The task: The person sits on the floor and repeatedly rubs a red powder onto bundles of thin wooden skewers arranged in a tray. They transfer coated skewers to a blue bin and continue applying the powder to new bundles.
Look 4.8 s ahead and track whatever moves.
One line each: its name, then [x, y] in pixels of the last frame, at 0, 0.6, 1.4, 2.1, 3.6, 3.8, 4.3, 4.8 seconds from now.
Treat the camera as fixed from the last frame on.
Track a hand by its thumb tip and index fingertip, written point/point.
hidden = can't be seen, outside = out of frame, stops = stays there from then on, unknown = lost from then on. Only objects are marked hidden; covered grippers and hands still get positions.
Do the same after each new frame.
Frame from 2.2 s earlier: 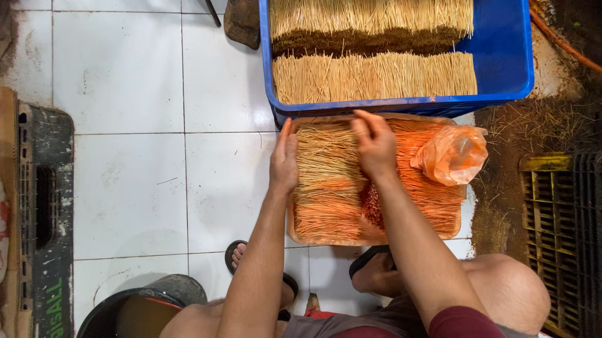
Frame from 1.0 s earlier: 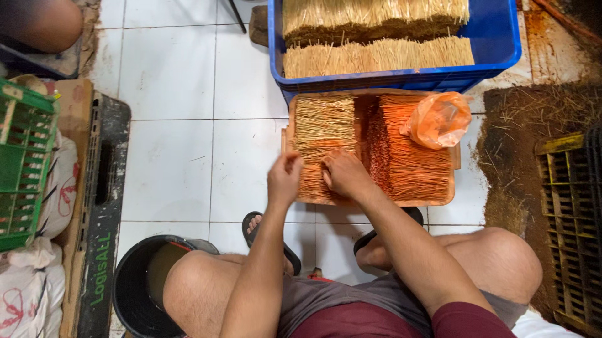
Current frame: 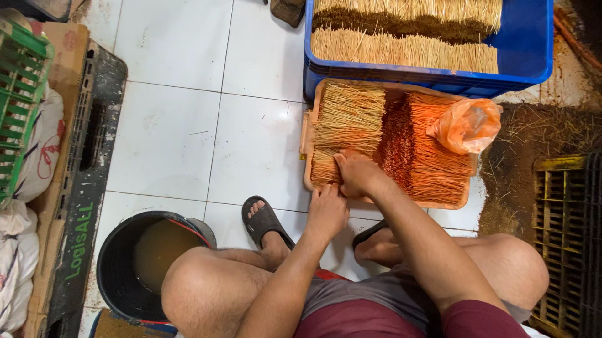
left hand: [347, 211]/[341, 203] [347, 213]/[341, 203] [347, 214]/[339, 206] [343, 207]/[347, 191] [335, 190]/[334, 179] [332, 189]/[333, 178] [334, 196]/[335, 180] [331, 210]/[331, 194]
right hand: [341, 183]/[338, 155] [345, 183]/[341, 153] [340, 173]/[337, 161] [343, 181]/[337, 160] [347, 162]/[341, 138] [346, 163]/[340, 138] [341, 170]/[337, 150] [343, 187]/[339, 170]

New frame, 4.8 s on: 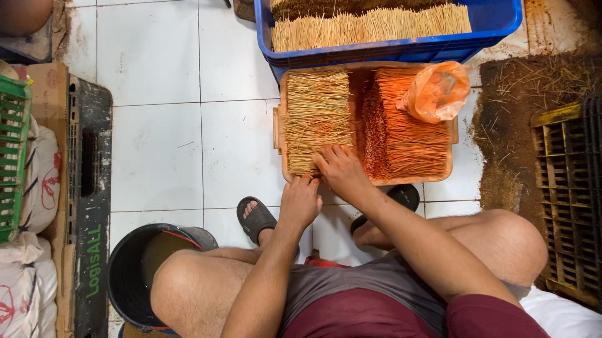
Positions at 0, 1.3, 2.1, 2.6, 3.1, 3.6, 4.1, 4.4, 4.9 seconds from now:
left hand: [319, 197]/[316, 182] [327, 194]/[326, 178] [325, 196]/[324, 178] [314, 193]/[310, 177] [321, 194]/[318, 175] [320, 194]/[319, 177] [321, 195]/[320, 178] [304, 172]/[304, 164] [288, 159]/[280, 144]
right hand: [324, 173]/[318, 156] [324, 153]/[322, 143] [329, 137]/[315, 120] [317, 172]/[320, 165] [320, 159]/[318, 155] [323, 142]/[325, 142] [319, 140]/[320, 137] [317, 139]/[316, 122] [300, 154]/[302, 124]

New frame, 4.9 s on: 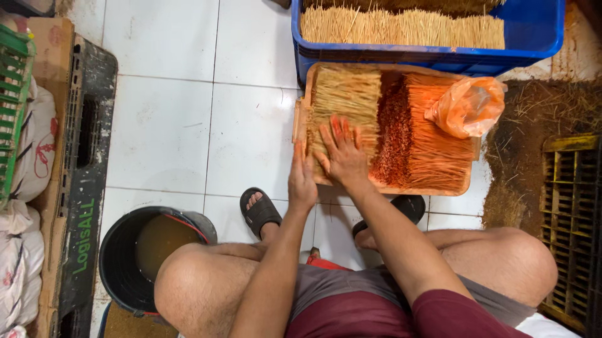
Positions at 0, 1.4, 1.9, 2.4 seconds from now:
left hand: [307, 159]/[298, 142] [315, 117]/[305, 103] [303, 106]/[299, 93] [305, 93]/[302, 81]
right hand: [317, 154]/[323, 125] [381, 117]/[381, 118] [344, 125]/[345, 115] [348, 110]/[354, 108]

